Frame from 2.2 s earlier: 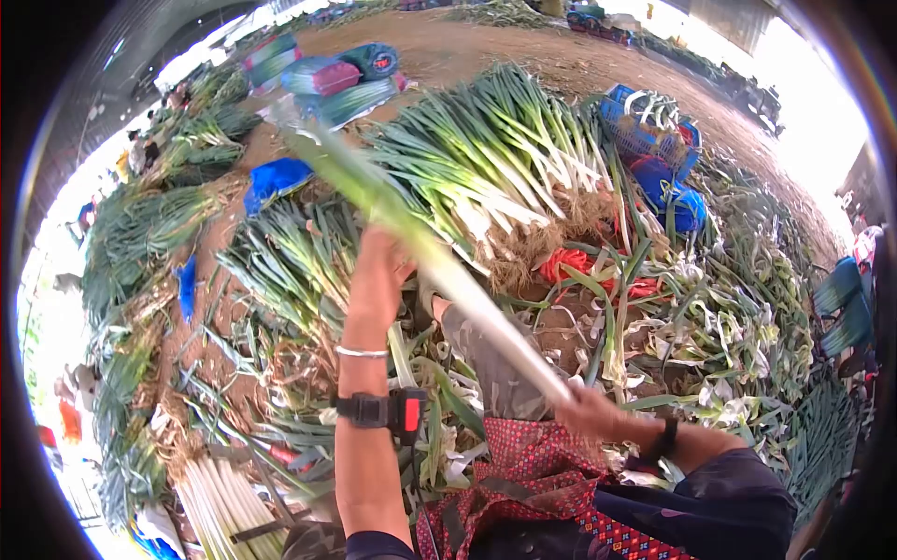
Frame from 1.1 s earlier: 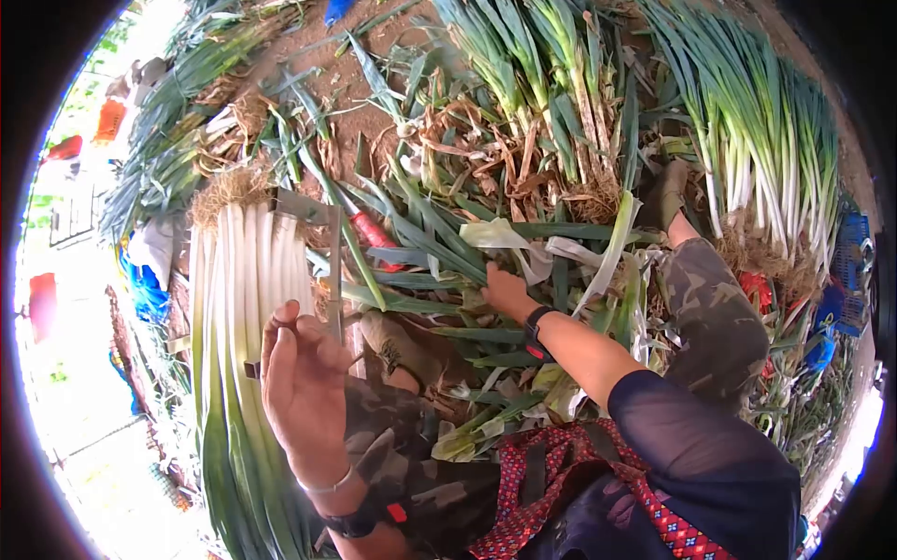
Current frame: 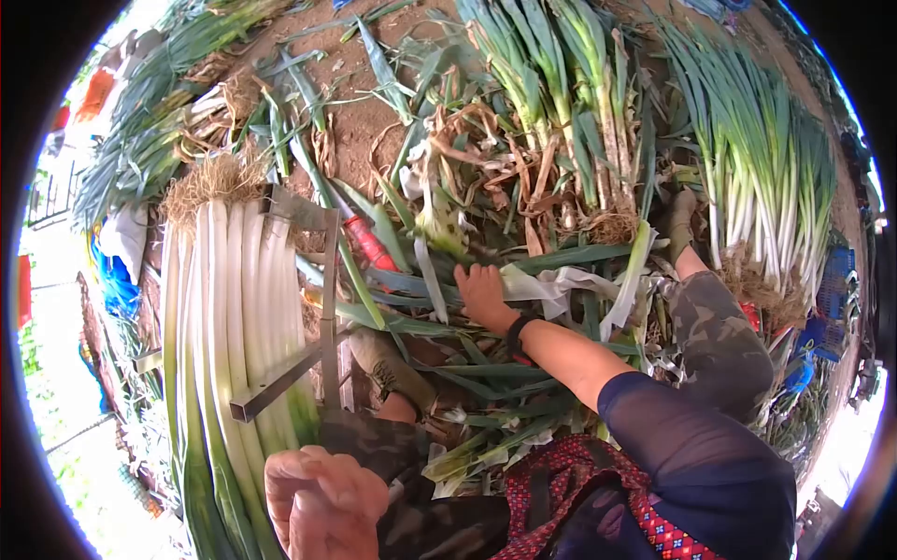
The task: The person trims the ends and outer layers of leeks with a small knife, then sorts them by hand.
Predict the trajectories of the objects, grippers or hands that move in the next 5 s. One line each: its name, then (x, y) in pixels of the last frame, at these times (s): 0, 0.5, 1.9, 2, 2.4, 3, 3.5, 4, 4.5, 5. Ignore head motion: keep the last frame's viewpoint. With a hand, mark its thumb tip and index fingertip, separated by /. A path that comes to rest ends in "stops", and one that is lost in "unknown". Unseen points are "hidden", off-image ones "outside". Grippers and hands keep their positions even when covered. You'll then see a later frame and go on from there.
bunch of leek leaf scraps: (498, 287) (580, 352) (663, 365) (663, 365) (663, 365) hidden hidden hidden hidden hidden
leek: hidden hidden (625, 236) (646, 251) (634, 297) (628, 352) (605, 394) (495, 377) (534, 392) (541, 363)
left hand: (296, 495)/(303, 455) (375, 525)/(382, 489) (517, 432)/(527, 404) (550, 404)/(550, 383) (592, 381)/(588, 381) (611, 499)/(600, 470) (600, 368)/(598, 351) (454, 351)/(494, 333) (525, 352)/(543, 349) (530, 345)/(540, 335)
right hand: (463, 305)/(462, 267) (620, 422)/(614, 414) (615, 353)/(621, 344) (630, 372)/(625, 353) (627, 449)/(629, 428) (619, 317)/(600, 325) (622, 395)/(607, 403) (571, 423)/(571, 420) (541, 449)/(566, 412) (689, 521)/(676, 512)

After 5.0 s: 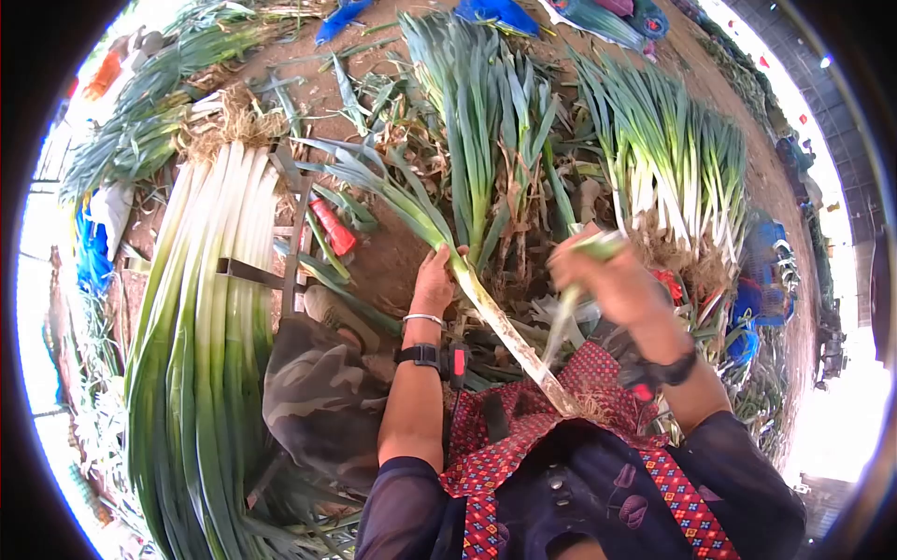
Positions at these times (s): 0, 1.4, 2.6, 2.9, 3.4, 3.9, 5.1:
leek: (455, 263) (453, 269) (461, 265) (463, 270) (460, 270) (482, 268) (461, 268)
left hand: (444, 245)/(453, 243) (415, 226)/(431, 226) (433, 226)/(431, 220) (432, 228)/(433, 225) (431, 225)/(428, 222) (439, 215)/(444, 211) (404, 218)/(429, 218)
right hand: (567, 253)/(556, 258) (540, 253)/(525, 276) (509, 325)/(520, 321) (526, 304)/(534, 301) (570, 307)/(572, 313) (529, 328)/(538, 310) (602, 358)/(598, 360)

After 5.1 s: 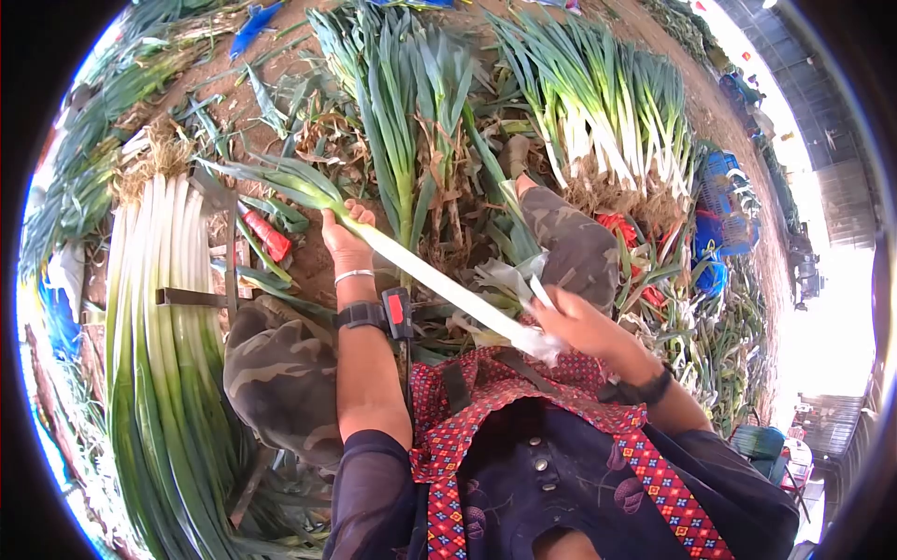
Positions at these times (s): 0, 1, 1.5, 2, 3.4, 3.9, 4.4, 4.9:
leek: (385, 246) (432, 239) (529, 289) (695, 130) hidden hidden hidden hidden
leek: hidden hidden hidden hidden (394, 189) (403, 173) (393, 196) (358, 231)
left hand: (320, 209)/(343, 204) (375, 205)/(404, 204) (360, 226)/(390, 199) (723, 106)/(708, 106) (395, 272)/(394, 271) (417, 269)/(443, 266) (363, 217)/(382, 222) (341, 206)/(347, 199)
right hand: (538, 310)/(536, 313) (604, 306)/(592, 263) (665, 387)/(646, 351) (690, 252)/(683, 242) (390, 205)/(390, 209) (447, 182)/(428, 191) (390, 181)/(383, 190) (347, 224)/(363, 217)

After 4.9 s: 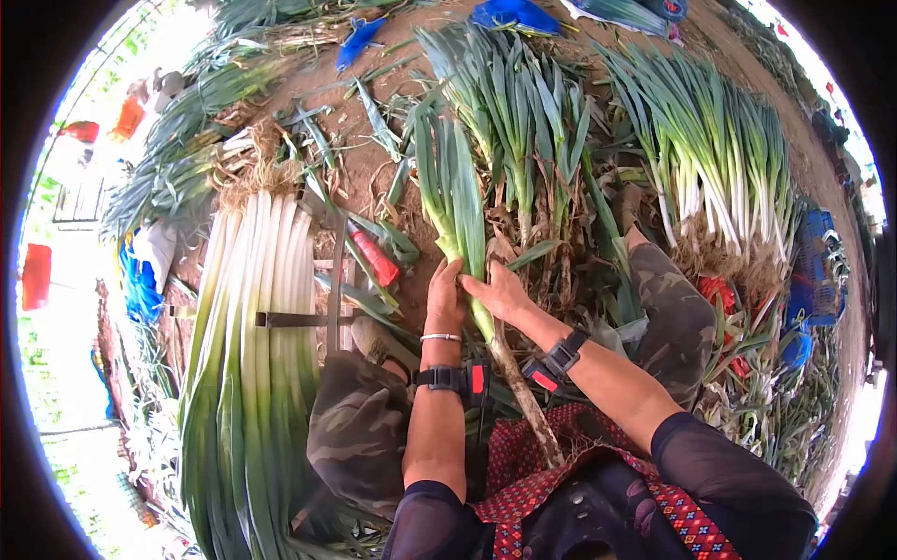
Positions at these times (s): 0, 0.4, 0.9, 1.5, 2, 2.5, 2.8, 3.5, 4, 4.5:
leek: (474, 287) (452, 284) (473, 257) (478, 273) (488, 262) (484, 272) (481, 275) (475, 265) (471, 281) (473, 281)
left hand: (458, 259)/(464, 250) (422, 244)/(437, 230) (449, 229)/(462, 215) (460, 239)/(468, 231) (484, 235)/(470, 221) (480, 242)/(465, 227) (477, 241)/(462, 221) (458, 232)/(448, 207) (464, 246)/(467, 246) (437, 234)/(454, 237)
right hand: (464, 282)/(480, 273) (587, 389)/(578, 367) (460, 260)/(475, 230) (477, 290)/(486, 281) (490, 272)/(503, 255) (548, 263)/(564, 213) (496, 303)/(502, 295) (473, 284)/(483, 264) (482, 296)/(485, 289) (570, 262)/(566, 257)

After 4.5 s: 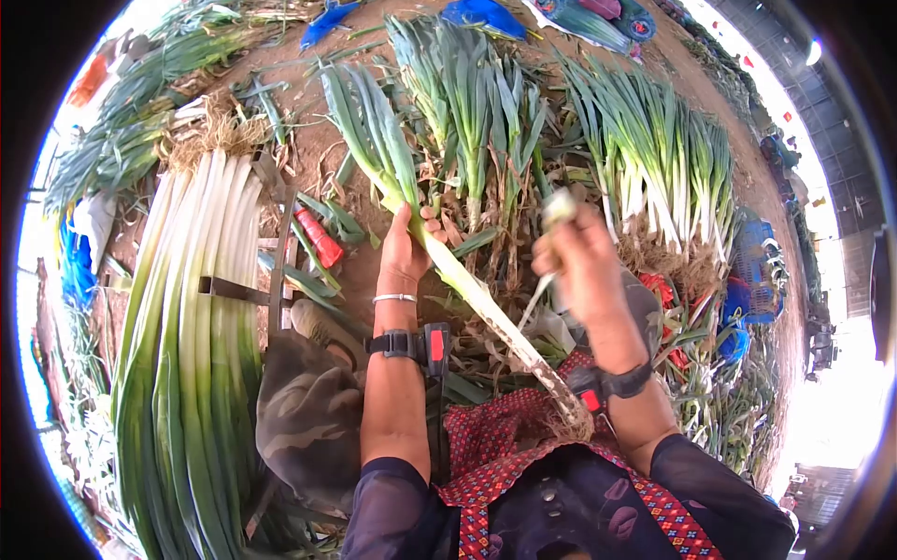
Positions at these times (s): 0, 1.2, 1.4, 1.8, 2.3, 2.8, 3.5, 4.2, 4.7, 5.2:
leek: (436, 252) (458, 249) (451, 257) (452, 262) (453, 263) (521, 248) (490, 247) (771, 207) hidden hidden
left hand: (403, 201)/(420, 206) (458, 212)/(424, 193) (450, 211)/(414, 190) (435, 211)/(405, 198) (423, 194)/(398, 180) (441, 163)/(427, 157) (494, 172)/(474, 155) (714, 275)/(708, 262) (482, 297)/(480, 291) (433, 275)/(433, 269)
right hand: (557, 221)/(552, 217) (516, 258)/(501, 275) (520, 300)/(516, 316) (594, 427)/(596, 410) (681, 476)/(674, 473) (674, 353)/(626, 347) (674, 410)/(669, 372) (764, 269)/(762, 270) (491, 237)/(492, 244) (482, 228)/(482, 243)

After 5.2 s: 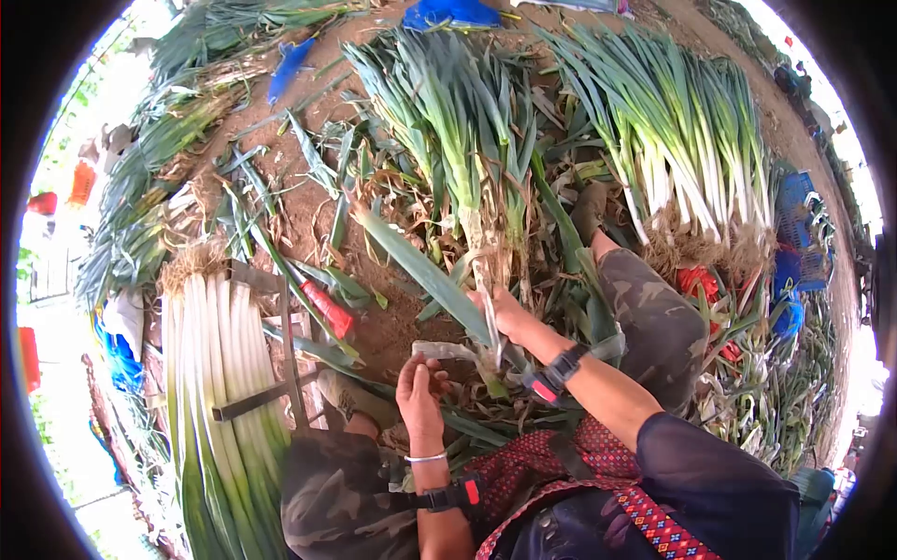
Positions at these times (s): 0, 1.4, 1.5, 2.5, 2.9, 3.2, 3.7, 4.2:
leek: (469, 217) (469, 349) (470, 346) (459, 346) (449, 356) (452, 341) (451, 352) (460, 359)
left hand: (420, 367)/(421, 356) (464, 340)/(475, 326) (454, 335)/(470, 326) (430, 328)/(444, 322) (398, 331)/(420, 323) (399, 342)/(396, 301) (413, 334)/(417, 320) (414, 342)/(416, 324)
right hand: (468, 298)/(475, 308) (506, 358)/(500, 363) (473, 342)/(464, 353) (550, 495)/(550, 477) (649, 504)/(643, 498) (506, 398)/(527, 348) (445, 382)/(452, 373) (518, 343)/(507, 353)

